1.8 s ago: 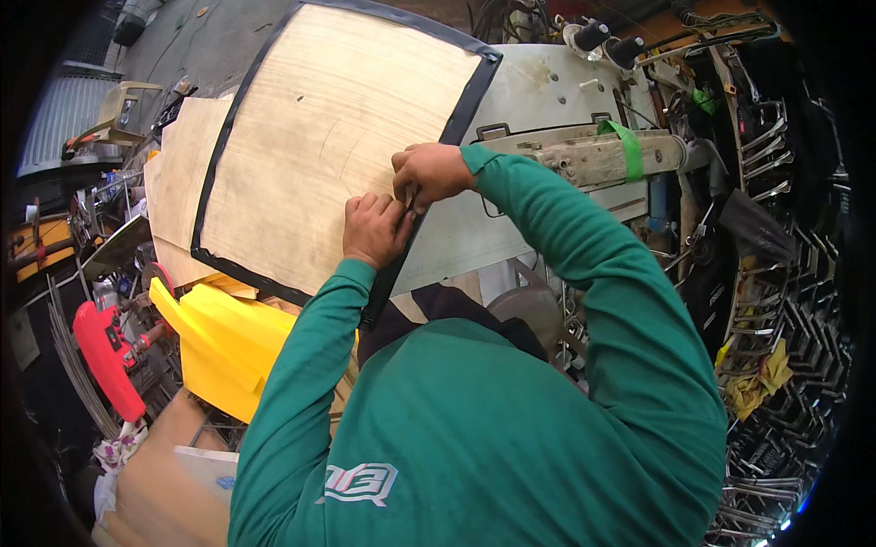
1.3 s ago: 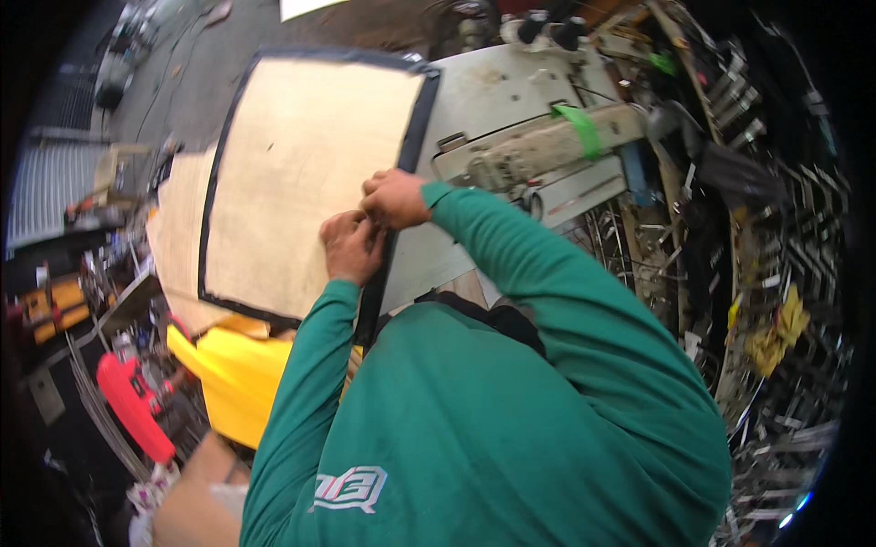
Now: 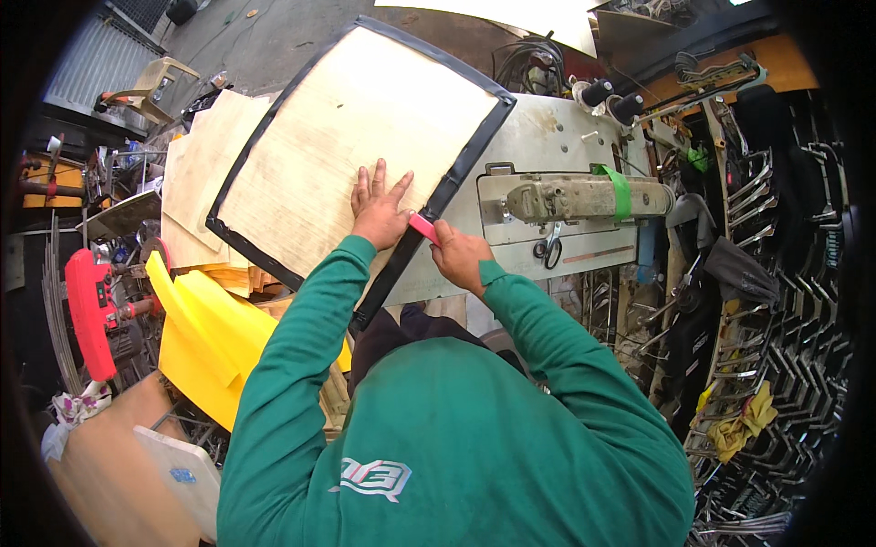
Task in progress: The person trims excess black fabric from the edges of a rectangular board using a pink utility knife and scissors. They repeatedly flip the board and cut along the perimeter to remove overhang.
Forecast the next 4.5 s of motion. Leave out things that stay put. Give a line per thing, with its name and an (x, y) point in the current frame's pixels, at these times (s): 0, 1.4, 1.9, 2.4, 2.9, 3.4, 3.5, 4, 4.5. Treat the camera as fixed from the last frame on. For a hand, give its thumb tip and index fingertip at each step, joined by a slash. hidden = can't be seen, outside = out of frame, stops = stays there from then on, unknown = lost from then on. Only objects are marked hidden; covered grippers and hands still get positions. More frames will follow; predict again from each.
pink utility knife: (424, 228) (459, 206) (474, 187) (484, 215) (401, 310) (463, 258) (479, 255) (490, 201) hidden
left hand: (408, 206)/(408, 172) (574, 256)/(557, 249) (587, 211)/(573, 202) (574, 307)/(562, 299) (480, 332)/(463, 328) (473, 318)/(465, 301) (433, 299)/(418, 241) (387, 269)/(396, 225) (535, 175)/(527, 179)
right hand: (433, 246)/(439, 231) (467, 223)/(473, 205) (474, 207)/(484, 195) (477, 232)/(488, 223) (411, 325)/(414, 304) (453, 281)/(466, 271) (466, 269)/(482, 262) (481, 217)/(492, 205) (478, 226)/(485, 218)

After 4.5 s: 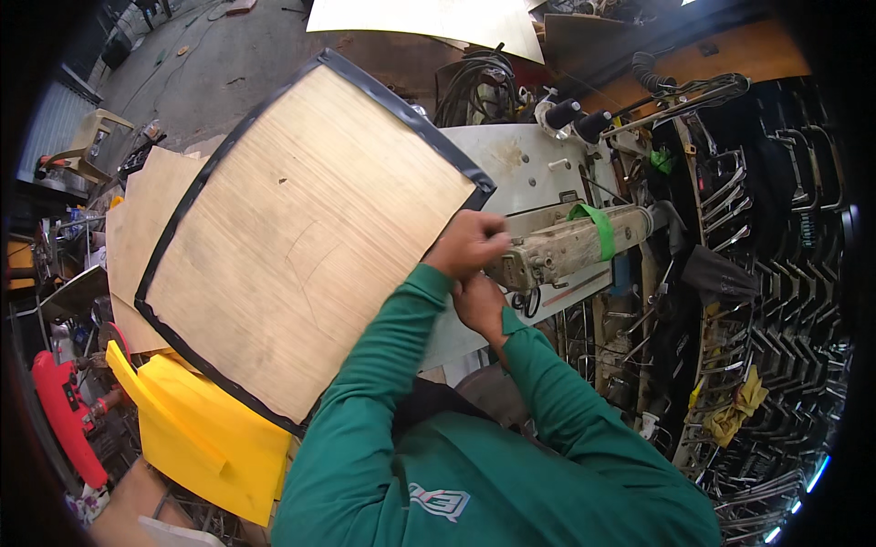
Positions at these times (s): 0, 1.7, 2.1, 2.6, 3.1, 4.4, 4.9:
plywood-backed black upholstered cushion board: (304, 239) (304, 239) (289, 247) (196, 296) (103, 165) outside outside
pink utility knife: hidden (458, 315) (472, 361) hidden hidden hidden hidden
left hand: (519, 242)/(510, 246) (148, 337)/(162, 336) (186, 330)/(213, 315) (113, 375)/(132, 358) unknown
right hand: (450, 288)/(456, 275) (459, 317)/(470, 306) (414, 104)/(427, 119) (346, 222)/(329, 222) outside outside outside

